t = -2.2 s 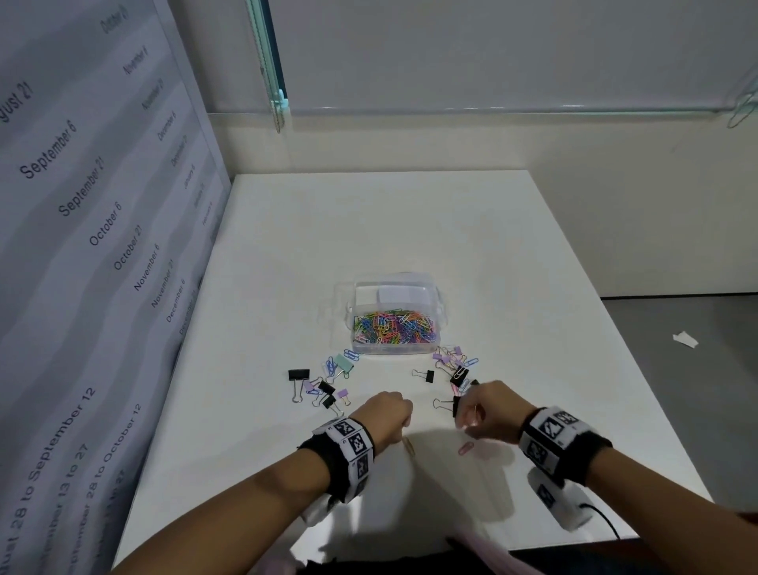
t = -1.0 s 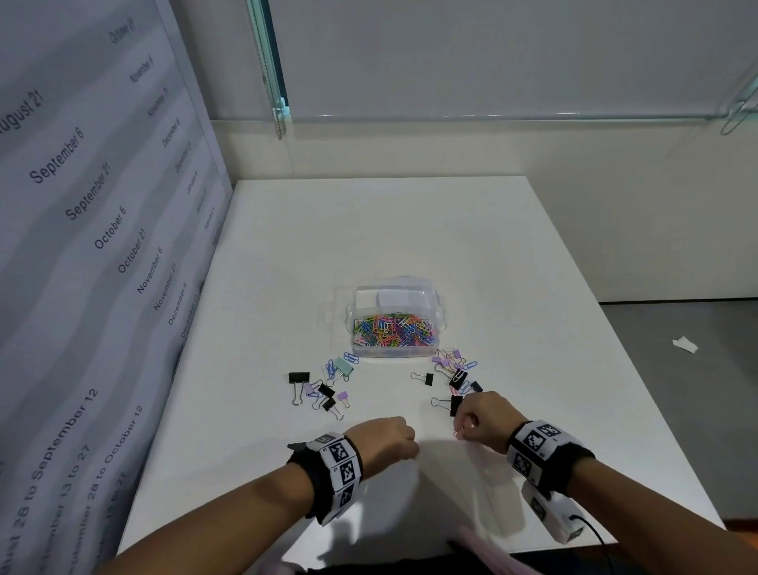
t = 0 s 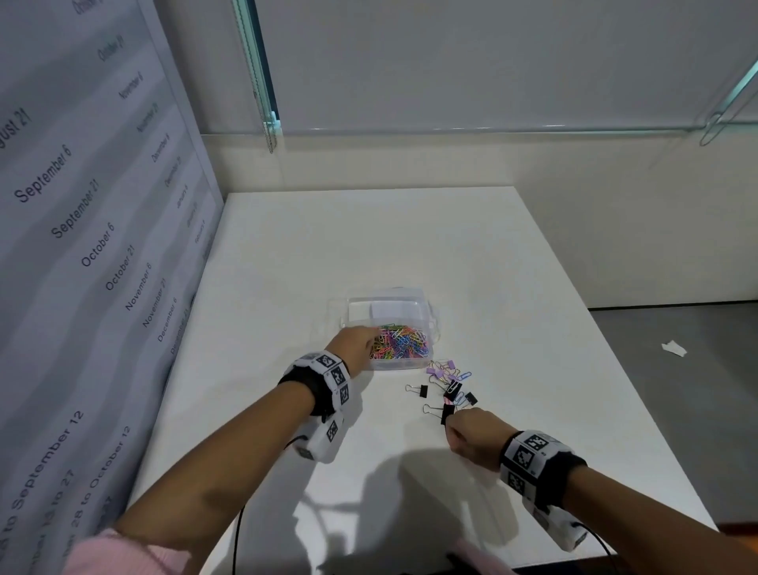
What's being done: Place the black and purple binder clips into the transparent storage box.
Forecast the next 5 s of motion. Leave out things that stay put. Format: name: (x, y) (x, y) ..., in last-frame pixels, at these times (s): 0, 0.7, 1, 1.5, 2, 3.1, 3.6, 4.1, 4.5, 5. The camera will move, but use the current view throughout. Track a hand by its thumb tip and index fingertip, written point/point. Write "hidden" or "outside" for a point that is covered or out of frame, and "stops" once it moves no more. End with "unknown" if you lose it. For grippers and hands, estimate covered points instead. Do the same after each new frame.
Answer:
blue paper clip: (324, 386) (324, 386) (324, 386) (324, 386) (324, 386) (333, 406) (338, 408) (342, 409) (345, 417) (343, 399)
mint green binder clip: (337, 380) (337, 380) (352, 390) (379, 407) hidden hidden hidden (403, 426) stops
medium black binder clip: hidden (320, 405) (326, 410) (338, 418) (350, 426) stops
small black binder clip: hidden (323, 418) (344, 445) (351, 447) stops
purple binder clip: hidden hidden hidden (319, 416) (337, 453) stops
left hand: (366, 338)/(383, 329) (316, 404)/(313, 376) (338, 440)/(334, 385) (321, 424)/(319, 408) (320, 409)/(326, 395) (333, 409)/(341, 395) (343, 411)/(339, 402) (335, 408)/(341, 407) (335, 410)/(342, 412) (328, 397)/(332, 391)
right hand: (455, 430)/(457, 443) (373, 358)/(357, 360) (356, 386)/(330, 369) (382, 419)/(373, 396) (347, 404)/(335, 376) (363, 397)/(356, 394) (385, 398)/(373, 387) (397, 399)/(387, 393) (400, 327)/(397, 312) (465, 366)/(466, 356)

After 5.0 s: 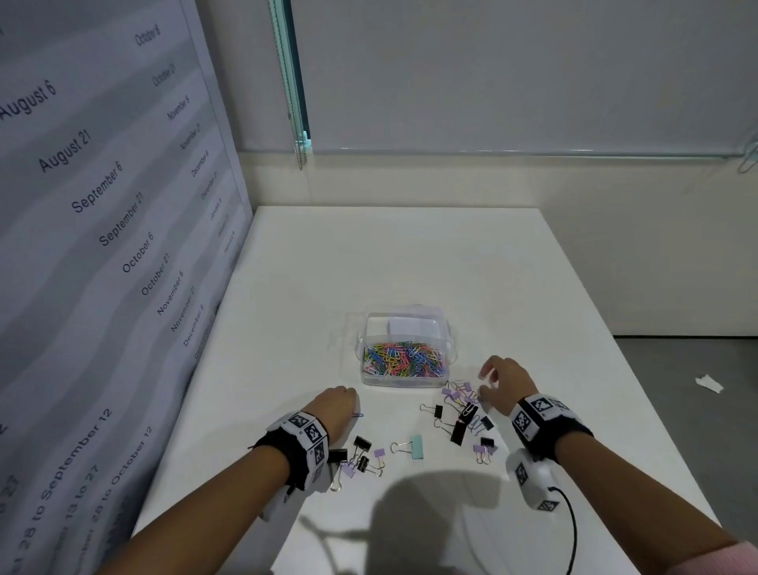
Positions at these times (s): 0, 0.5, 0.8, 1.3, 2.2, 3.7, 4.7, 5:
large black binder clip: (468, 414) (468, 414) (468, 414) (468, 414) (468, 414) (468, 414) (468, 414) (446, 433)
left hand: (342, 411)/(347, 405) (347, 416)/(349, 402) (367, 387)/(368, 385) (392, 352)/(400, 342) (345, 410)/(344, 417) (359, 385)/(356, 383) (446, 418)/(445, 422) (436, 431)/(436, 432)
right hand: (482, 389)/(484, 379) (471, 415)/(470, 404) (471, 418)/(462, 411) (466, 426)/(460, 413) (464, 424)/(465, 426) (475, 416)/(472, 415) (480, 355)/(467, 355) (459, 387)/(459, 377)

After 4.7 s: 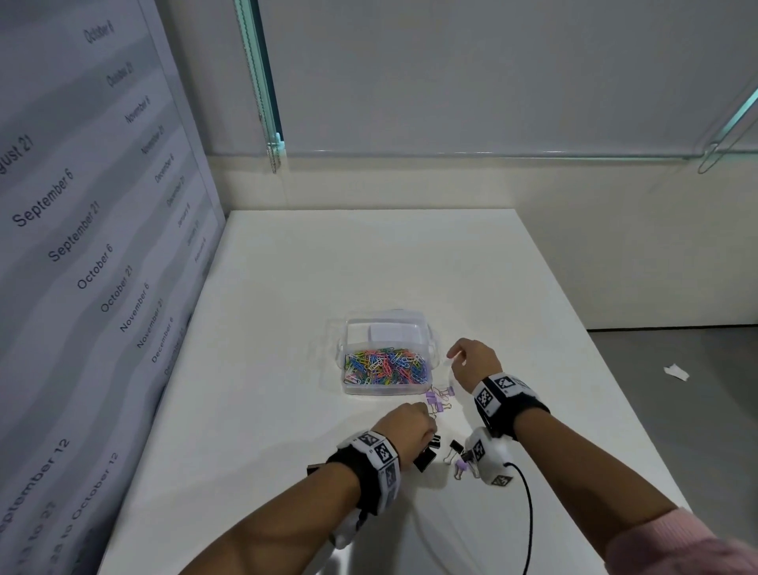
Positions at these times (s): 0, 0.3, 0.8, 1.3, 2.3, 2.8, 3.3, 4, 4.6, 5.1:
large black binder clip: (435, 442) (430, 449) (412, 478) stops
medium black binder clip: (346, 456) (346, 456) (346, 456) (346, 456) (346, 456) (346, 456) (346, 456) (376, 443) stops
left hand: (430, 426)/(430, 429) (420, 439)/(421, 440) (422, 447)/(420, 448) (415, 453)/(415, 450) (385, 361)/(391, 360) (332, 412)/(343, 408) (334, 481)/(335, 461) (316, 474)/(307, 463) (334, 482)/(341, 464) (353, 473)/(349, 468)
right hand: (462, 359)/(450, 360) (442, 392)/(442, 381) (457, 390)/(450, 395) (475, 380)/(453, 384) (445, 404)/(445, 405) (448, 372)/(448, 373) (394, 378)/(384, 349) (388, 441)/(366, 439) (360, 477)/(356, 471) (406, 439)/(395, 430)

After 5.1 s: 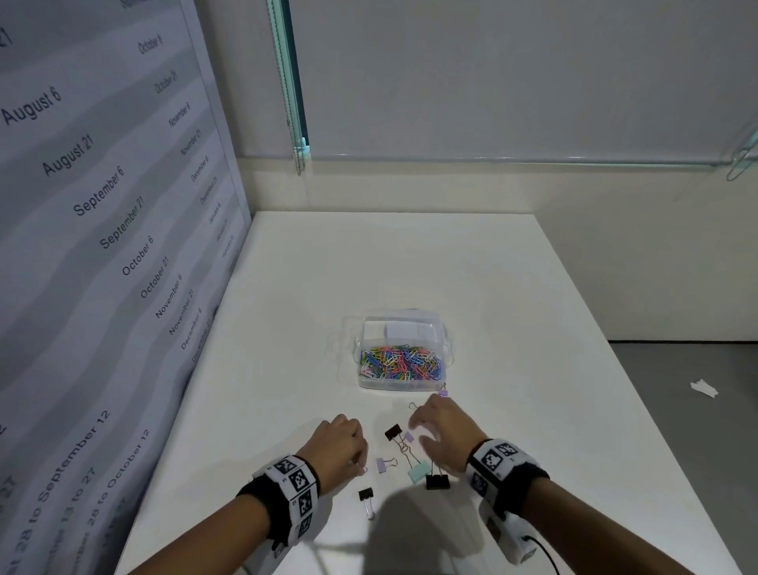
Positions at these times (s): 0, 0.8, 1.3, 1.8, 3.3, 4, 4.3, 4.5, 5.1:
mint green binder clip: (419, 472) (419, 472) (401, 482) (387, 491) (386, 458) stops
large black binder clip: hidden hidden hidden hidden hidden (384, 319) (388, 333) stops
large black binder clip: (437, 481) (437, 481) (437, 481) (431, 498) hidden hidden hidden hidden (371, 345)
small black binder clip: hidden hidden hidden (434, 459) (418, 430) stops
small black binder clip: (472, 437) (472, 437) (472, 437) (452, 471) (441, 336) (409, 341) stops
bunch of purple binder clips: hidden hidden (422, 440) (437, 447) (442, 424) stops
left hand: (366, 463)/(362, 459) (381, 352)/(392, 354) (413, 488)/(437, 445) (393, 502)/(400, 418) (357, 413)/(368, 416) (372, 313)/(382, 309) (382, 318)/(392, 322) (377, 321)/(389, 325) (361, 427)/(364, 419)
right hand: (419, 433)/(409, 424) (420, 426)/(421, 410) (435, 437)/(426, 434) (434, 510)/(421, 425) (440, 345)/(434, 343) (417, 339)/(408, 340) (419, 353)/(412, 357) (430, 359)/(416, 353) (454, 430)/(446, 420)

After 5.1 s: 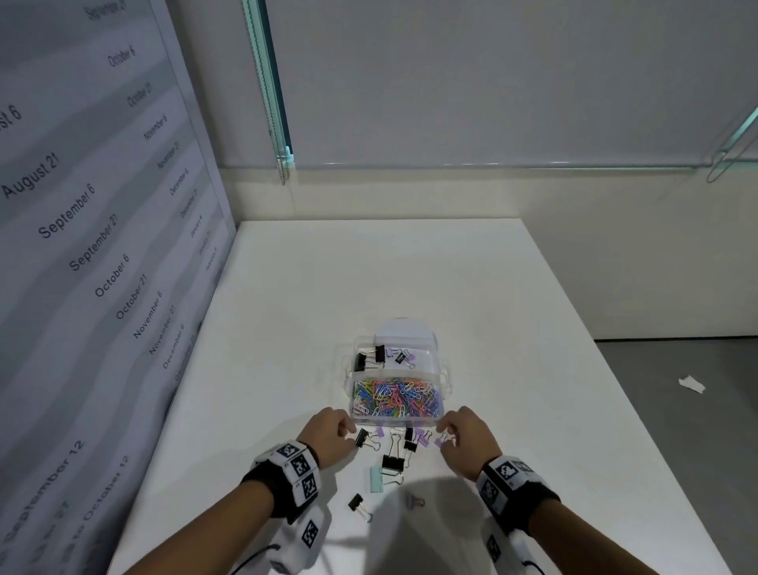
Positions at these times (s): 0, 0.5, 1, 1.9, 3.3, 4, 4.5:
mint green binder clip: (375, 479) (375, 479) (375, 479) hidden hidden (361, 392) hidden
large black binder clip: (393, 464) (388, 476) (379, 519) (393, 467) (378, 452) stops
small black binder clip: (409, 434) (394, 438) (385, 421) stops
small black binder clip: (410, 447) (405, 453) (402, 486) hidden (405, 450) (398, 455) (415, 450)
bunch of purple binder clips: (428, 437) (412, 449) (407, 473) hidden (392, 435) (412, 436) (427, 437)
left hand: (351, 443)/(354, 435) (399, 500)/(394, 434) (364, 554)/(380, 450) (361, 469)/(366, 454) (321, 482)/(345, 467) (364, 406)/(371, 397) (379, 343)/(383, 330)
right hand: (445, 442)/(437, 432) (402, 462)/(395, 434) (412, 541)/(393, 445) (396, 481)/(397, 449) (375, 472)/(386, 417) (396, 465)/(396, 453) (410, 464)/(412, 451)

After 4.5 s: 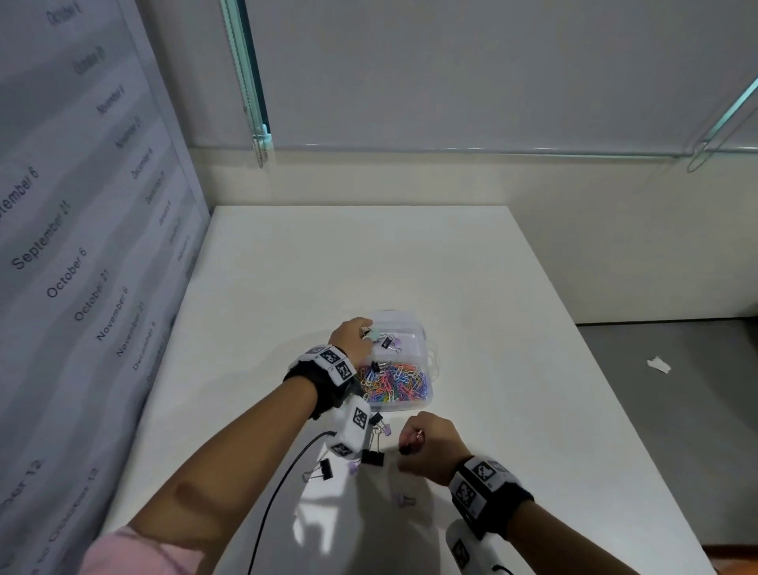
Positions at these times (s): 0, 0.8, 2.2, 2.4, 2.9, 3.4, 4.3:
large black binder clip: (373, 458) (373, 458) (368, 469) (371, 465) (404, 445) (438, 426) (384, 333)
small black binder clip: (326, 469) (326, 469) (327, 473) (328, 468) (336, 456) (344, 444) hidden
small black binder clip: (375, 420) (375, 420) (356, 434) (371, 448) hidden hidden hidden
purple binder clip: (353, 467) (353, 467) (353, 467) (353, 467) (350, 492) (358, 458) hidden
bunch of purple binder clips: (419, 437) (395, 336) (402, 344) stops
left hand: (368, 339)/(371, 324) (355, 394)/(357, 376) (332, 493)/(330, 462) (332, 479)/(332, 459) (361, 490)/(350, 471) (356, 448)/(352, 447) (360, 348)/(374, 342)
right hand: (402, 463)/(404, 450) (403, 328)/(395, 326) (360, 483)/(350, 423) (369, 478)/(366, 450) (399, 468)/(405, 460) (435, 438)/(430, 438) (427, 346)/(409, 345)

